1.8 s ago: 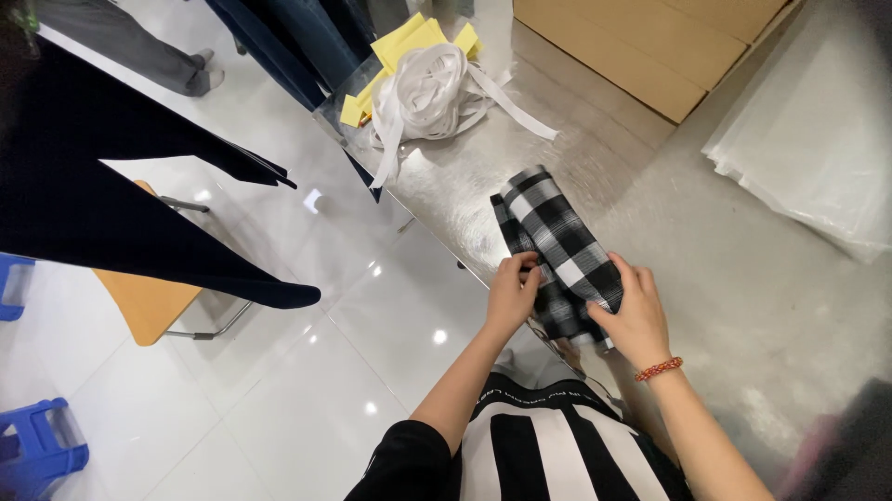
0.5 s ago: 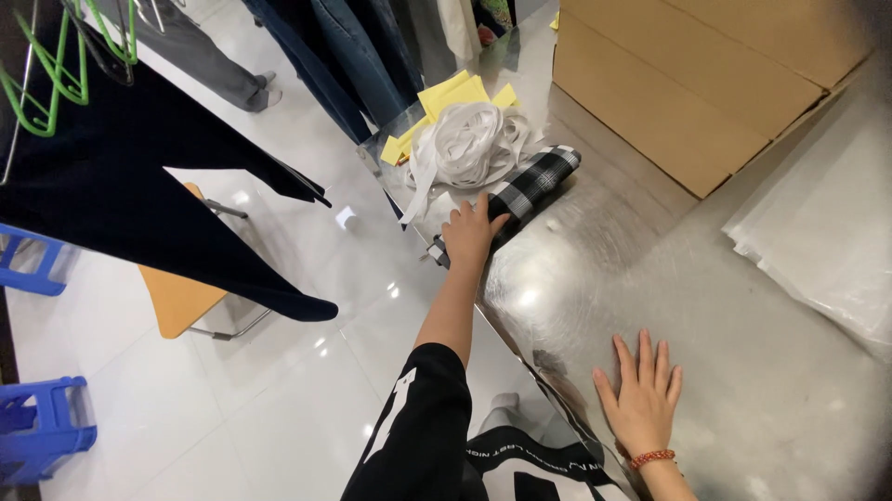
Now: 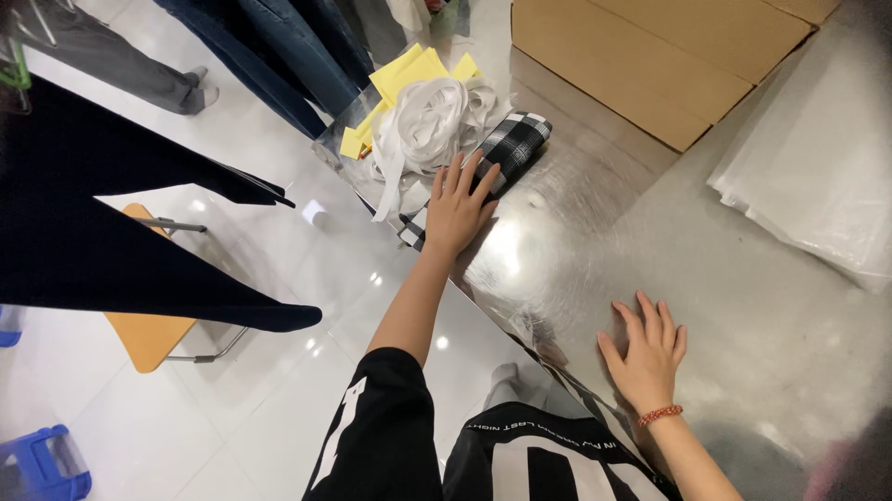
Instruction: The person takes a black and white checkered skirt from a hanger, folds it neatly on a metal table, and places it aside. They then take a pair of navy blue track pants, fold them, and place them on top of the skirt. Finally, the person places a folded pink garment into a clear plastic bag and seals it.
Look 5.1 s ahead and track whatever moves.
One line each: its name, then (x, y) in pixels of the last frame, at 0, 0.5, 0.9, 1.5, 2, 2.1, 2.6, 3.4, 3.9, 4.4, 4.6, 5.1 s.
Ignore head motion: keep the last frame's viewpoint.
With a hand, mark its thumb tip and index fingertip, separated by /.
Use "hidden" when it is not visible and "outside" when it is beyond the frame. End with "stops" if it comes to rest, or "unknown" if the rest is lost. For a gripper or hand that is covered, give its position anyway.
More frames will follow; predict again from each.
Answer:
black and white checkered rolled skirt: (488, 170) (482, 164) (479, 165) (438, 201) stops
navy track pants with white stripes: (77, 202) (77, 202) (77, 202) (77, 202) (77, 202) (77, 202) (95, 230) (94, 183) (133, 218) (183, 294) (199, 305) (259, 319)
left hand: (495, 199)/(496, 166) (467, 222)/(473, 184) (466, 227)/(463, 183) (324, 265)/(326, 257) outside outside outside outside outside outside outside (30, 312)/(51, 318)
right hand: (602, 336)/(613, 307) (500, 155)/(506, 125) (490, 153)/(497, 131) (280, 230)/(277, 193) outside outside outside outside outside outside outside (28, 352)/(51, 299)

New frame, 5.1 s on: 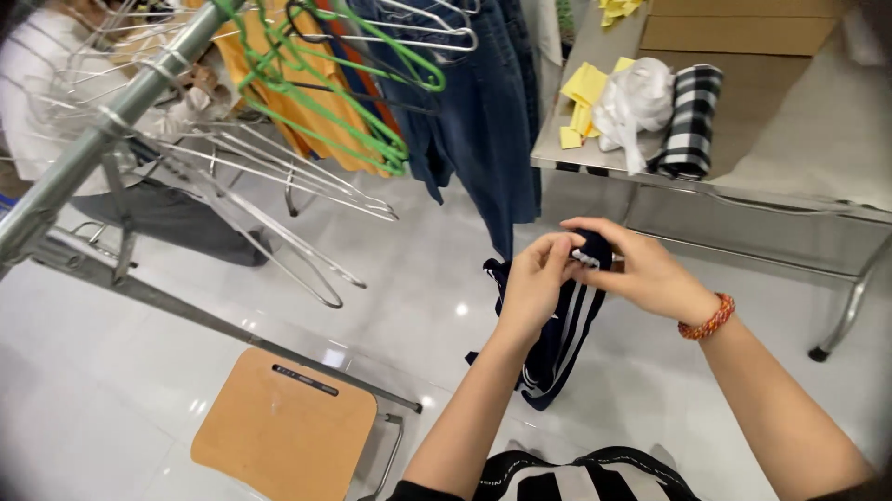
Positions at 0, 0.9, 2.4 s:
navy track pants with white stripes: (560, 320) (826, 268) (793, 304)
left hand: (563, 238)/(580, 239) (774, 208)/(765, 188) outside
right hand: (574, 279)/(571, 224) outside outside

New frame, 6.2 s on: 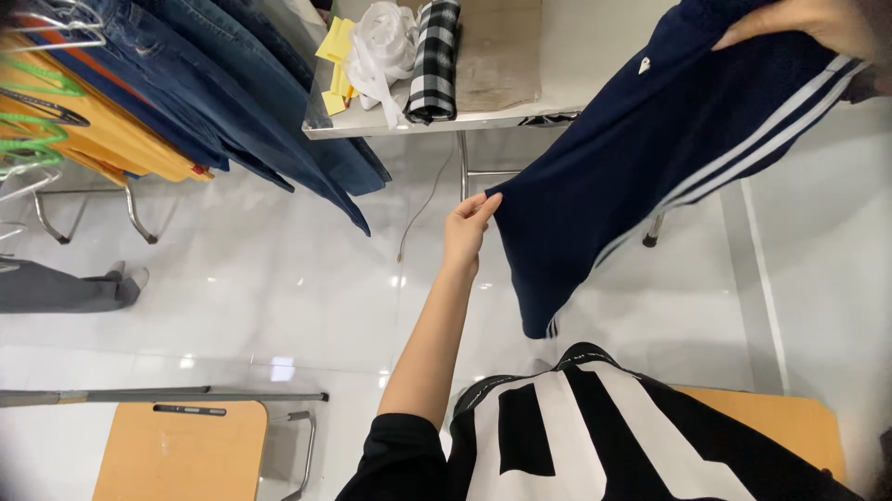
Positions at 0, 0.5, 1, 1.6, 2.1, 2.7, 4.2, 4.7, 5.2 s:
navy track pants with white stripes: (648, 146) (689, 122) (674, 93) (636, 83) (663, 49) outside outside outside outside
left hand: (502, 197)/(491, 198) (561, 171)/(549, 167) (520, 125)/(522, 127) (495, 85)/(498, 86) (511, 47)/(516, 52) outside outside outside outside

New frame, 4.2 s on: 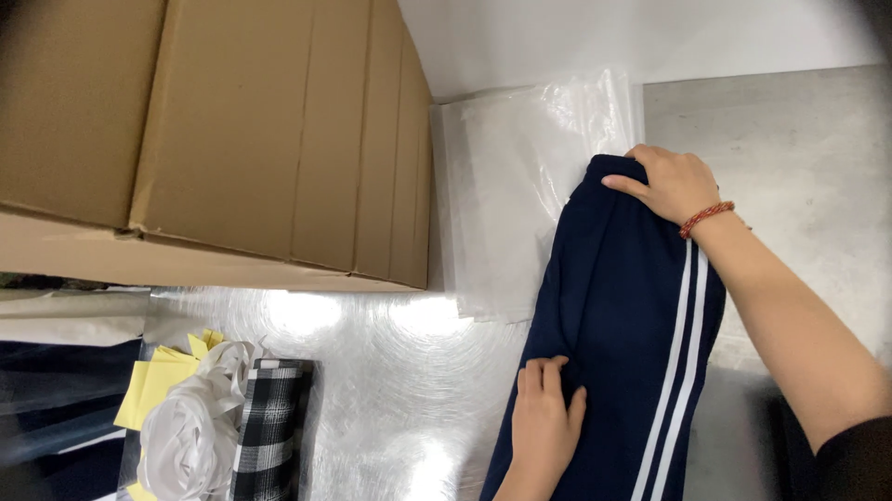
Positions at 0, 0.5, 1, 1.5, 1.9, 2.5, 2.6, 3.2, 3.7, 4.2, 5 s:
navy track pants with white stripes: (620, 341) (617, 368) (619, 401) (622, 401) (622, 433) (615, 467) (613, 468) (608, 448) (604, 458) (590, 491) outside
left hand: (576, 388)/(561, 359) (570, 402)/(569, 367) (583, 396)/(575, 370) (586, 398)/(580, 366) (596, 386)/(576, 340) (591, 313)/(547, 312) (587, 308)/(542, 303) (553, 330)/(550, 315) (558, 329)/(548, 327) (534, 393)/(523, 367) (528, 399)/(519, 386)
right hand: (606, 178)/(632, 166) (640, 220)/(655, 202) (650, 268)/(640, 239) (630, 242)/(651, 218) (640, 287)/(627, 259) (650, 383)/(621, 361) (649, 395)/(622, 372) (671, 351)/(684, 334) (671, 366)/(674, 317) (673, 433)/(652, 404) (660, 447)/(680, 382)

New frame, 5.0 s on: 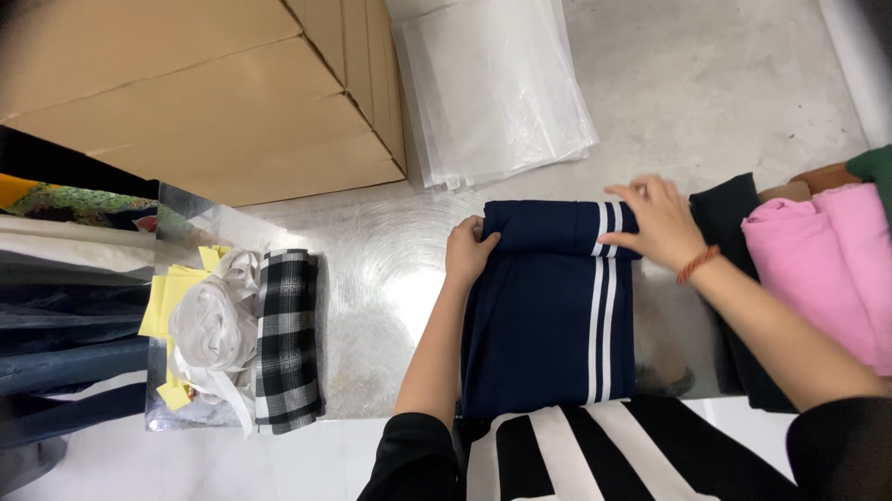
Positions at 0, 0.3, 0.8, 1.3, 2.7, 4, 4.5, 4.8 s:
navy track pants with white stripes: (552, 306) (550, 306) (544, 306) (539, 313) (532, 322) (546, 354) (537, 377) (538, 396)
left hand: (499, 237)/(492, 231) (492, 255)/(476, 225) (473, 287)/(460, 260) (460, 287)/(457, 274) (468, 300)/(473, 283) (511, 340)/(507, 314) (515, 372)/(505, 354) (512, 381)/(510, 377)
right hand: (602, 240)/(609, 186) (600, 257)/(597, 206) (602, 247)/(592, 205) (598, 257)/(572, 221) (564, 287)/(541, 248) (547, 321)/(527, 273) (557, 355)/(524, 329) (558, 393)/(527, 374)

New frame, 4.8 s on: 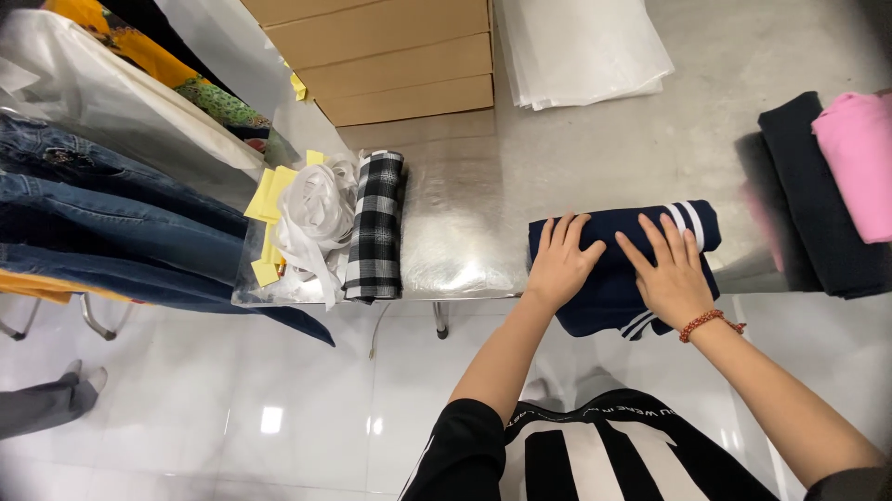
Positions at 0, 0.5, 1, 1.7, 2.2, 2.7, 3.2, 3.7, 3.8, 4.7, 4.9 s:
navy track pants with white stripes: (622, 264) (623, 270) (614, 246) (599, 195) (596, 169) (601, 187) (597, 216) (597, 215) (599, 207) (597, 193) (600, 192)
left hand: (595, 256)/(596, 246) (580, 272)/(567, 219) (562, 224)/(556, 182) (533, 202)/(525, 203) (539, 228)/(530, 228) (538, 249)/(539, 256) (535, 268)/(532, 268) (539, 274)/(533, 270) (536, 273)/(530, 268) (533, 274)/(523, 271) (561, 236)/(546, 222)
right hand: (639, 269)/(616, 235) (647, 260)/(642, 224) (628, 229)/(625, 178) (626, 85)/(638, 74) (634, 76)/(638, 41) (663, 209)/(662, 207) (660, 318)/(663, 317) (667, 320)/(673, 319) (676, 317)/(677, 315) (657, 196)/(666, 202) (652, 160)/(662, 169)

